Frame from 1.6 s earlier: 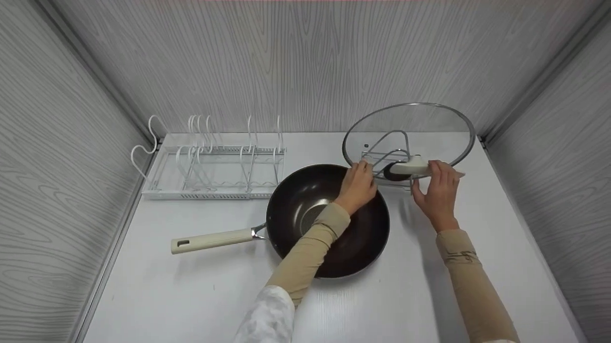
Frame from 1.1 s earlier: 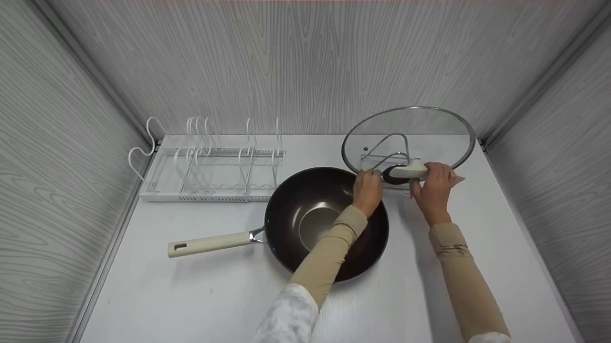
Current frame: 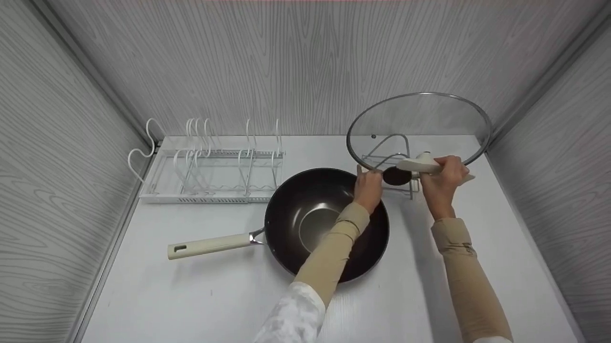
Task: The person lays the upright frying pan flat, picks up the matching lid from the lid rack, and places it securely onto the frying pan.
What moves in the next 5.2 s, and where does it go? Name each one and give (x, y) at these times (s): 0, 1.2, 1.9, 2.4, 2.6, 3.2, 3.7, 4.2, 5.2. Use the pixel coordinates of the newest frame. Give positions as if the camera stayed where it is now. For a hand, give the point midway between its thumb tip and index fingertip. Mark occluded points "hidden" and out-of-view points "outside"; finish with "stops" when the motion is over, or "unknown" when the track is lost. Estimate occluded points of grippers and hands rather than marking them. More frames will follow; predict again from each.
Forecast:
glass pan lid with cream handle: (419, 134) (487, 135) (487, 169) (474, 187) (464, 189) (435, 191) (412, 190) (387, 188) (349, 195)
left hand: (374, 172) (371, 172) (374, 164) (340, 182) (324, 194) (275, 224) (240, 232) (229, 234) (226, 231)
right hand: (427, 156) (479, 167) (477, 205) (468, 224) (461, 228) (447, 231) (434, 226) (421, 216) (385, 198)

